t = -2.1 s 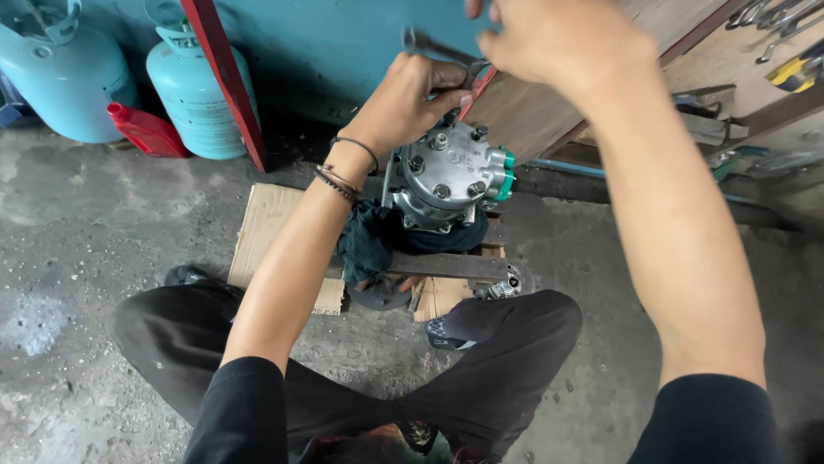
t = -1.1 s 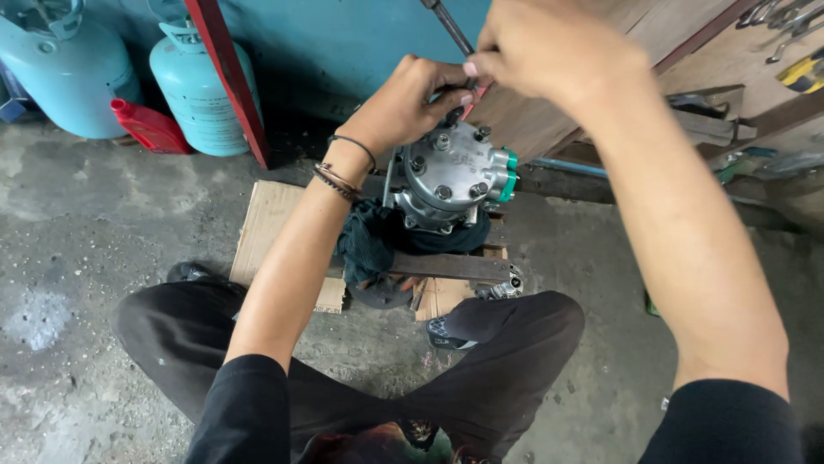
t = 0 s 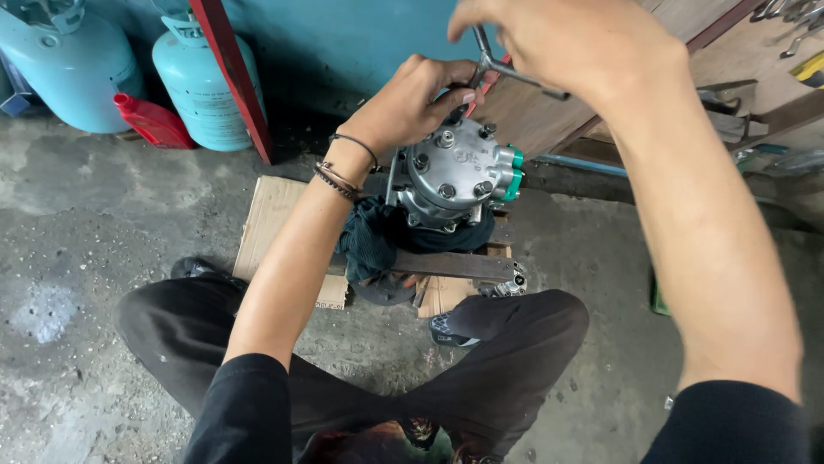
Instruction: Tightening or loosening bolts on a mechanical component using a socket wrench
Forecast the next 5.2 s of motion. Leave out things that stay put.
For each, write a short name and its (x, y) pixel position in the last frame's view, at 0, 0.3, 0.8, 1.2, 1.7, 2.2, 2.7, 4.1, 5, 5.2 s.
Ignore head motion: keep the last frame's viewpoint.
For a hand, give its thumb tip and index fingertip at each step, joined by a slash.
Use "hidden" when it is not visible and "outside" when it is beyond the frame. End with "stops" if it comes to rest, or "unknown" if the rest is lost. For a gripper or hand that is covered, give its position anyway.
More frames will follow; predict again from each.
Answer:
Y-shaped metal socket wrench: (487, 62) (474, 73) (491, 74) (471, 73) (489, 61) (483, 56) (487, 61) (479, 56) (482, 64) (484, 62)
left hand: (472, 96)/(479, 94) (466, 96)/(480, 92) (476, 95)/(478, 83) (475, 96)/(481, 83) (463, 99)/(471, 95) (470, 106)/(481, 97) (469, 107)/(486, 92) (463, 114)/(471, 102) (454, 113)/(459, 110) (466, 111)/(465, 105)
right hand: (517, 39)/(473, 20) (505, 62)/(503, 44) (487, 57)/(505, 64) (494, 60)/(492, 46) (499, 28)/(516, 32) (498, 68)/(510, 76) (517, 53)/(488, 15) (485, 62)/(503, 68) (478, 55)/(501, 79) (477, 53)/(504, 79)

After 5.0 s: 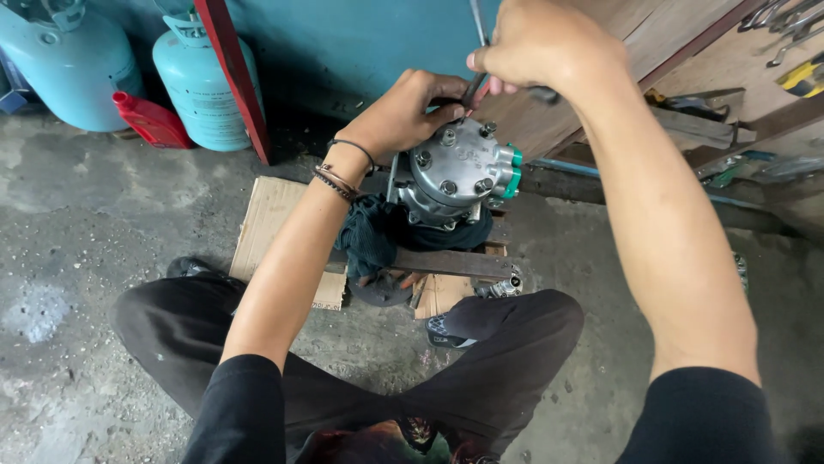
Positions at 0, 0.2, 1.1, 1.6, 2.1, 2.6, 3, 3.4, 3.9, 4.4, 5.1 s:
right hand: (480, 58)/(502, 82) (479, 56)/(505, 81) (496, 68)/(509, 74) (504, 61)/(496, 40) (490, 56)/(517, 57) (504, 61)/(493, 47) (482, 57)/(508, 99) (512, 54)/(484, 44) (504, 65)/(503, 81) (511, 58)/(494, 35) (506, 46)/(507, 33)

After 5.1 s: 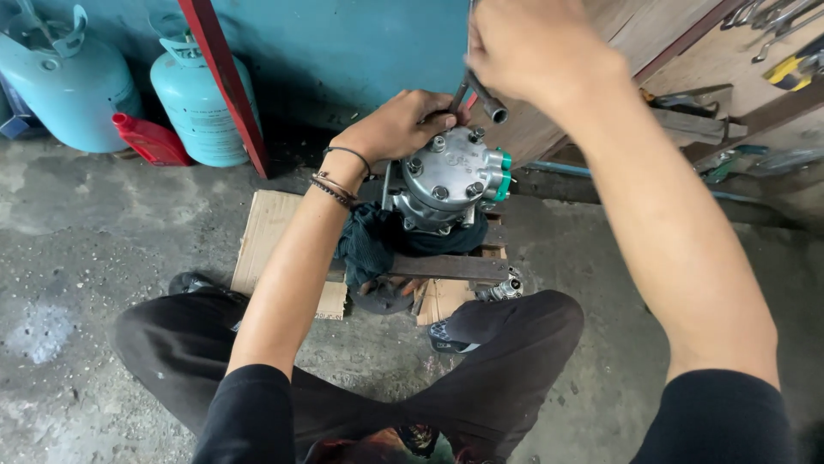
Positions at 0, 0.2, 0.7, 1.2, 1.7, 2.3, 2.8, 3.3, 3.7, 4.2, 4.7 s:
Y-shaped metal socket wrench: (469, 75) (471, 74) (473, 78) (467, 82) (471, 85) (466, 72) (467, 77) (459, 92) (464, 68) stops
right hand: (485, 55)/(485, 43) (487, 59)/(470, 51) (479, 71)/(492, 81) (490, 73)/(479, 69) (465, 68)/(497, 87) (476, 76)/(498, 73) (499, 54)/(495, 42) (481, 86)/(464, 69) (463, 78)/(485, 99) (496, 72)/(467, 48) (466, 60)/(485, 73)

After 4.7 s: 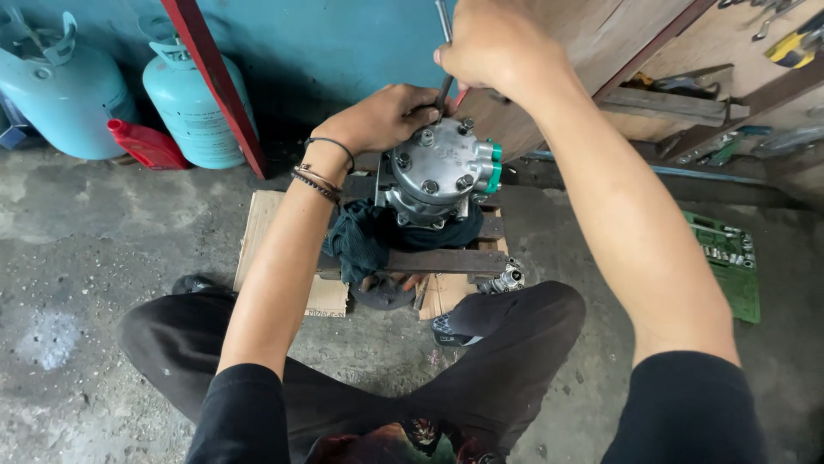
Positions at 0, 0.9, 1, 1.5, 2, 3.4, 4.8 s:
Y-shaped metal socket wrench: (449, 64) (446, 66) (446, 61) (455, 79) (436, 73) (448, 60) (409, 66)
left hand: (431, 115)/(441, 115) (435, 113)/(439, 115) (435, 115)/(439, 116) (440, 107)/(430, 110) (433, 108)/(429, 107) (412, 92)/(430, 87) (416, 122)/(413, 106)
right hand: (447, 52)/(468, 64) (461, 62)/(464, 52) (458, 63)/(471, 61) (458, 53)/(483, 56) (464, 60)/(459, 48) (449, 62)/(474, 58) (413, 77)/(435, 74)

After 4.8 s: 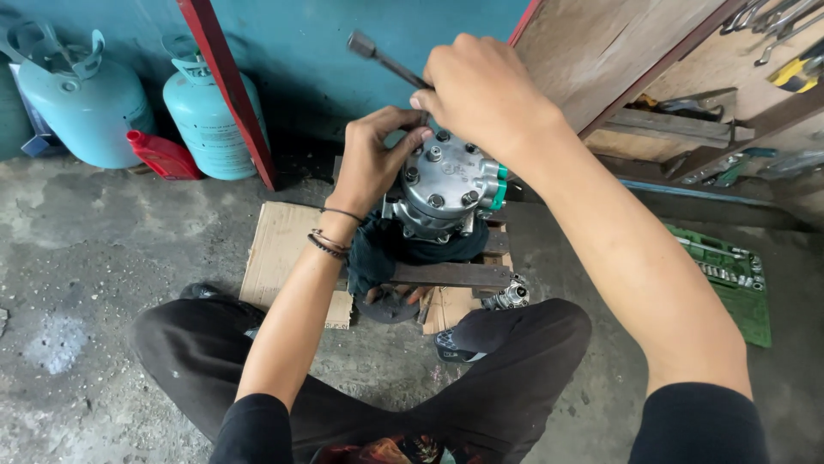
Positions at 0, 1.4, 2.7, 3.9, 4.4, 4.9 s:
Y-shaped metal socket wrench: (422, 85) (429, 92) (427, 104) (428, 90) (427, 99) (417, 93)
left hand: (428, 137)/(425, 122) (424, 140)/(430, 130) (417, 135)/(426, 134) (421, 136)/(433, 138) stops
right hand: (426, 95)/(447, 93) (450, 82)/(427, 54) (429, 70)/(451, 69) (445, 74)/(451, 67) (439, 71)/(457, 84) (426, 87)/(434, 73)

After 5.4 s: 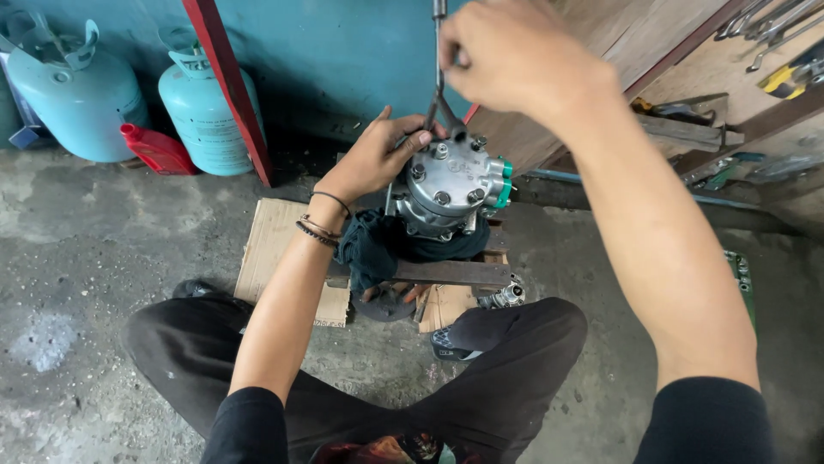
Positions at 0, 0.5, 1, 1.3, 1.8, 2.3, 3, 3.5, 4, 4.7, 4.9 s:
right hand: (465, 69)/(451, 59) (452, 83)/(465, 88) (458, 89)/(448, 67) (455, 87)/(474, 81) (465, 97)/(445, 75) (428, 65)/(459, 68) (442, 68)/(467, 84) (436, 90)/(455, 85) (473, 83)/(445, 58) (460, 62)/(446, 55) (458, 84)/(449, 75)

